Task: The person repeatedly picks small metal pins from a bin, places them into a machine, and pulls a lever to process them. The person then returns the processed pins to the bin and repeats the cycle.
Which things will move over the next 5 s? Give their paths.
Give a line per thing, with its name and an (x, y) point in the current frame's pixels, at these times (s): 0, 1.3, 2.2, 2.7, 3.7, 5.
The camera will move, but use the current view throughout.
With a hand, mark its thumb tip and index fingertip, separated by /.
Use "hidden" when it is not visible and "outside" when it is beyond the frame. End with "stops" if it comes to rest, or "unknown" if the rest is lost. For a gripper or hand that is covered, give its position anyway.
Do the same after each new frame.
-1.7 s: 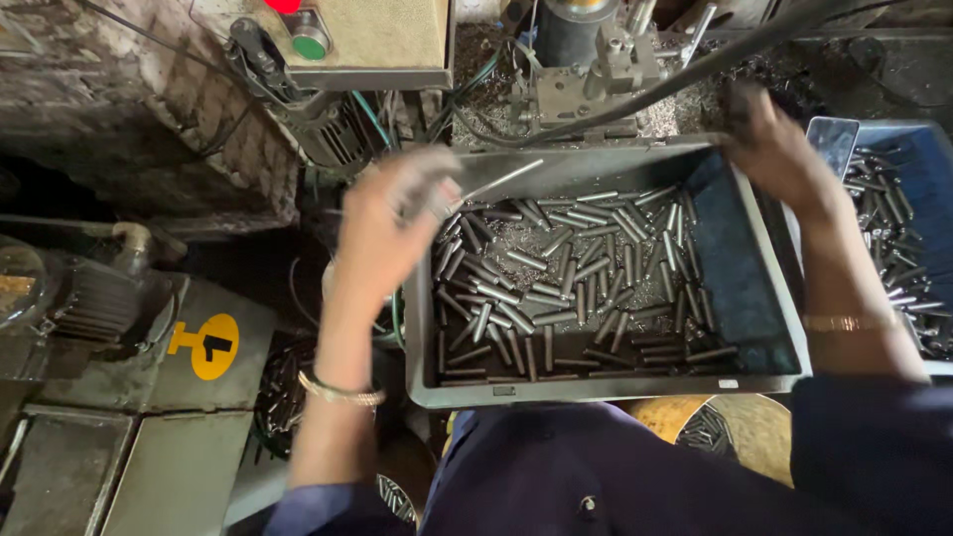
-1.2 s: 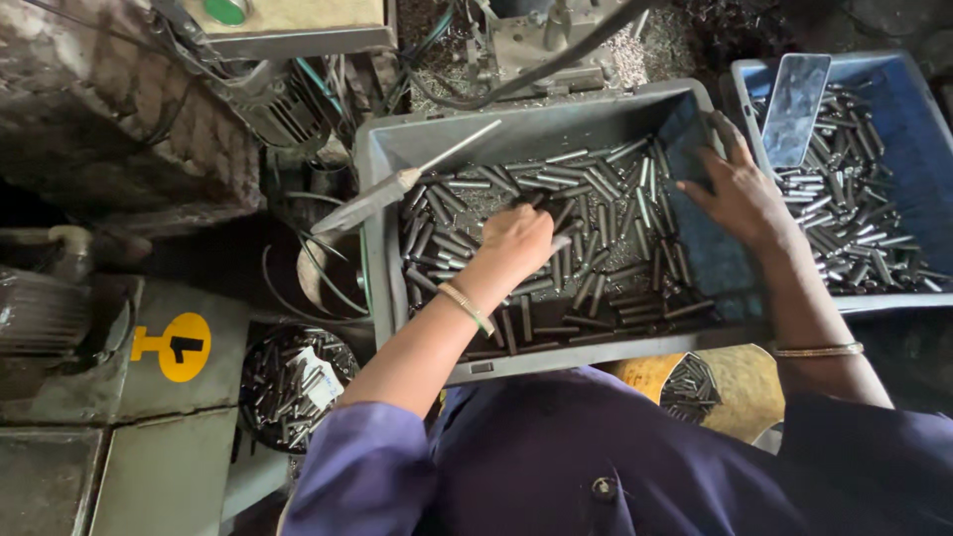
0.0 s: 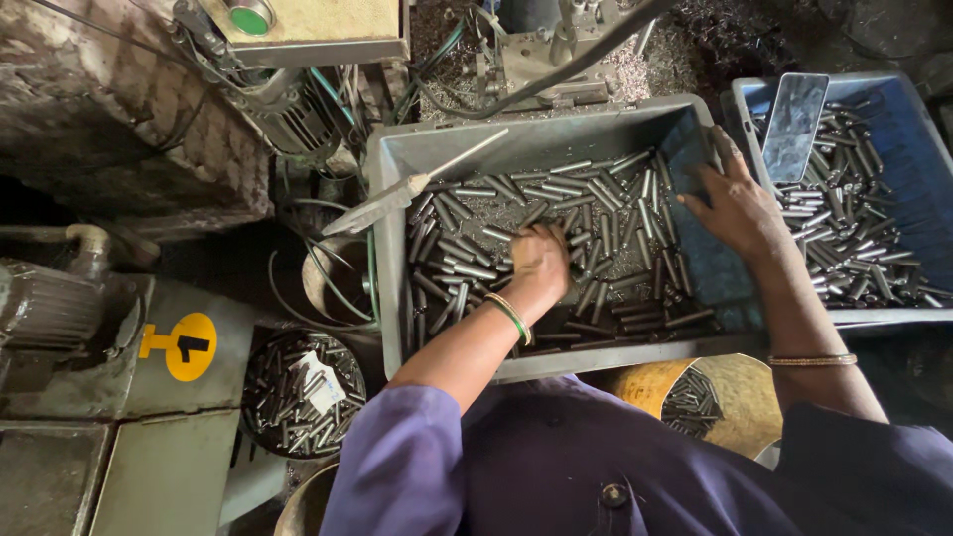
steel vise handle: (646, 34) outside (661, 6) outside outside outside
bunch of steel pins: (548, 238) (546, 228) (551, 231) (547, 228) (554, 233) (612, 5)
left hand: (563, 260)/(538, 240) (555, 261)/(544, 251) (561, 267)/(554, 253) (555, 264)/(550, 248) (565, 246)/(568, 226) (558, 288)/(556, 274)
right hand: (681, 202)/(691, 170) outside outside/(661, 8) outside (824, 283)/(812, 259) (618, 17)/outside

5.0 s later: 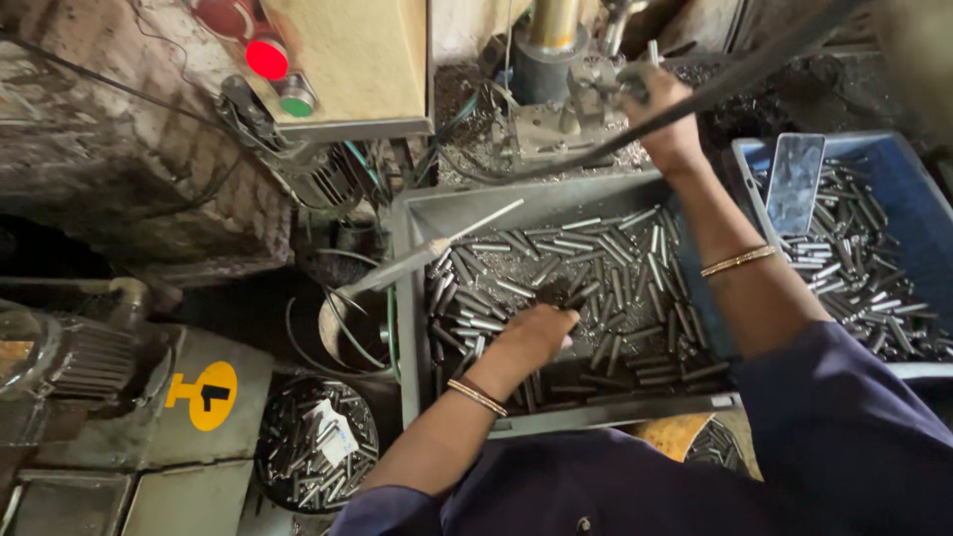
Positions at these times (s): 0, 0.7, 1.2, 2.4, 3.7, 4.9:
steel vise handle: (654, 57) (654, 85) (656, 75) (657, 68) (667, 93) (667, 93)
left hand: (571, 337)/(569, 324) (570, 334)/(568, 321) (568, 331)/(565, 316) (588, 327)/(596, 293) (492, 266)/(487, 252) (542, 335)/(558, 310)
right hand: (619, 92)/(628, 72) (678, 30)/(660, 50) (703, 18)/(683, 24) (615, 71)/(662, 22) (678, 210)/(704, 154) (682, 207)/(701, 156)

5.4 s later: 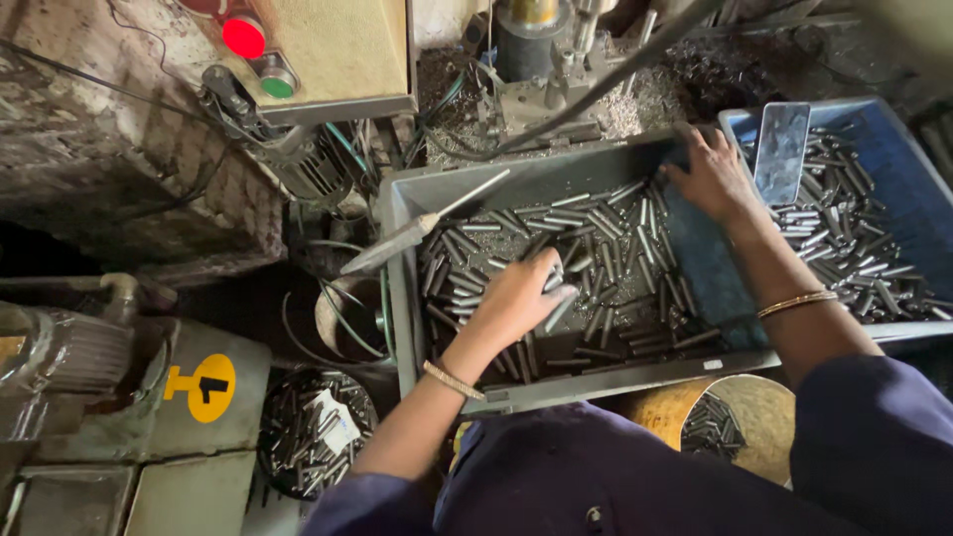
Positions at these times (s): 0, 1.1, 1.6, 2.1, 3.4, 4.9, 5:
bunch of steel pins: (552, 271) (538, 252) (542, 251) (535, 252) (558, 286) hidden hidden
left hand: (571, 292)/(549, 275) (536, 292)/(549, 274) (537, 287)/(545, 274) (544, 286)/(542, 276) (566, 287)/(557, 264) (557, 307)/(557, 293) (566, 308)/(557, 291)
right hand: (662, 168)/(678, 116) (693, 2)/(672, 26) (686, 10)/(666, 26) (575, 37)/(585, 33) (577, 319)/(581, 281) outside/(631, 9) outside/(641, 14)

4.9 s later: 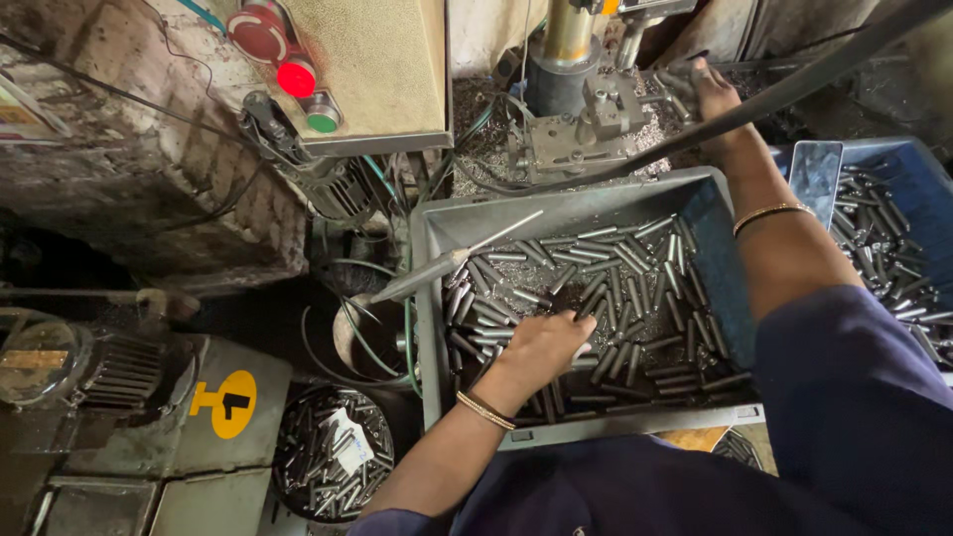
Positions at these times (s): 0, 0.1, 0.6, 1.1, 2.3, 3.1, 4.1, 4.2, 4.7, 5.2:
steel vise handle: (672, 98) (671, 96) (682, 75) (672, 97) (677, 102) (677, 102) (677, 102) (677, 102) (677, 102) (678, 93)
left hand: (581, 345)/(581, 330) (591, 347)/(582, 329) (590, 352)/(581, 333) (590, 343)/(588, 322) (381, 172)/(373, 163) (593, 337)/(581, 312) (606, 330)/(595, 286) (607, 315)/(603, 287) (598, 324)/(605, 282) (605, 314)/(588, 310)
right hand: (697, 46)/(664, 55) (706, 40)/(673, 60) (736, 21)/(703, 30) (727, 32)/(722, 31) (681, 201)/(711, 147) (687, 201)/(709, 155) (689, 198)/(712, 155) (689, 198)/(712, 156) (691, 196)/(716, 156) (687, 196)/(709, 150)

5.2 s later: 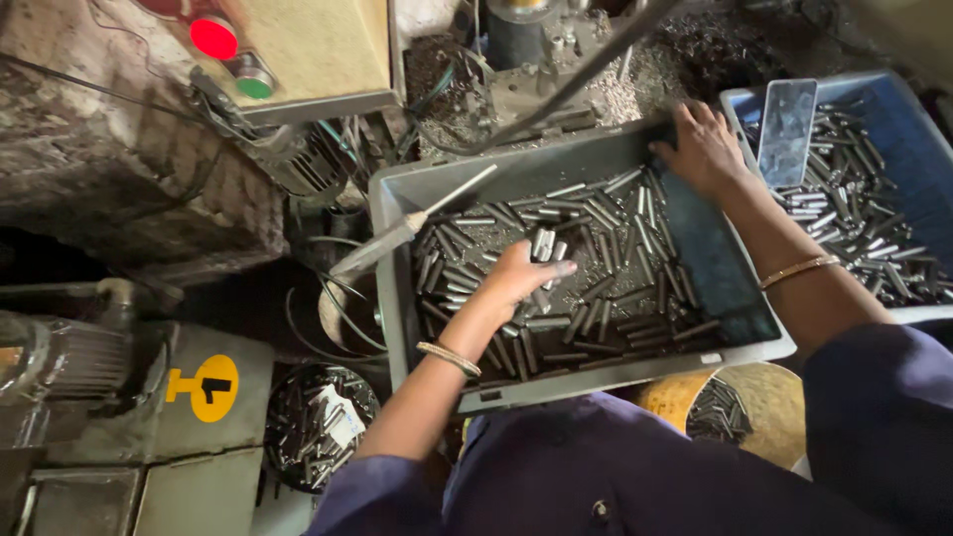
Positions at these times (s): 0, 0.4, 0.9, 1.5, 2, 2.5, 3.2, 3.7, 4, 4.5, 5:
steel vise handle: (627, 33) (623, 22) (621, 19) (634, 17) (625, 9) (625, 9) (625, 9) (625, 9) (625, 9) (623, 31) (635, 6)
bunch of steel pins: hidden hidden hidden hidden (609, 40) (868, 328) hidden hidden hidden hidden hidden
bunch of steel pins: (546, 249) (543, 247) (540, 238) (534, 241) (536, 240) (566, 250) (569, 258) (597, 35) (587, 28) hidden hidden
left hand: (572, 269)/(556, 267) (560, 276)/(545, 262) (549, 273)/(550, 258) (548, 268)/(547, 257) (529, 264)/(544, 241) (567, 261)/(568, 242) (576, 264)/(582, 233) (573, 302)/(574, 280) (572, 300)/(568, 282) (573, 287)/(569, 267) (570, 284)/(567, 265)
right hand: (651, 144)/(671, 95) outside outside/(657, 13) outside (628, 9)/outside (844, 310)/(841, 308) (591, 275)/(583, 231) (600, 49)/(601, 23) (582, 33)/(587, 24) outside outside/(660, 7)

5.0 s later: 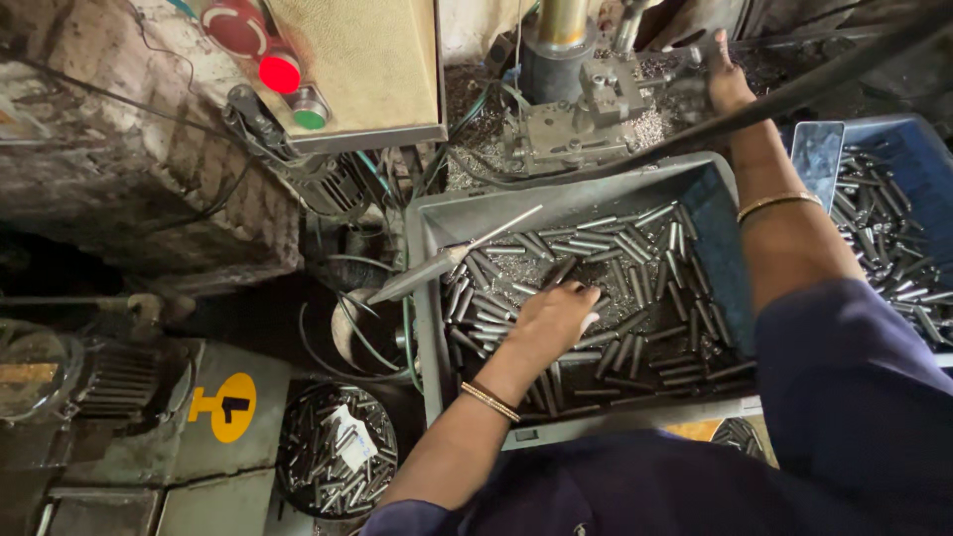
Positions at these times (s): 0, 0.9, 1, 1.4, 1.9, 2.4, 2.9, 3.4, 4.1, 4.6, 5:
steel vise handle: (681, 65) (675, 73) (671, 68) (662, 97) (694, 105) stops
bunch of steel pins: hidden hidden hidden hidden hidden hidden hidden (568, 301) (580, 301) (604, 290) (590, 299)
left hand: (596, 318)/(593, 299) (582, 306)/(596, 289) (585, 311)/(597, 285) (610, 300)/(611, 268) (429, 225)/(423, 205) (386, 156)/(373, 157) (578, 306)/(567, 282) (569, 339)/(575, 312) (566, 323)/(584, 301) (615, 301)/(598, 297) (594, 333)/(594, 325)
right hand: (704, 13)/(688, 54) (665, 54)/outside (643, 50)/outside (644, 52)/(707, 17) (686, 145)/(713, 85) (694, 215)/(727, 157) (697, 215)/(724, 157) (703, 212)/(728, 157) (706, 212)/(730, 156) (705, 213)/(732, 157) (702, 146)/(714, 107)

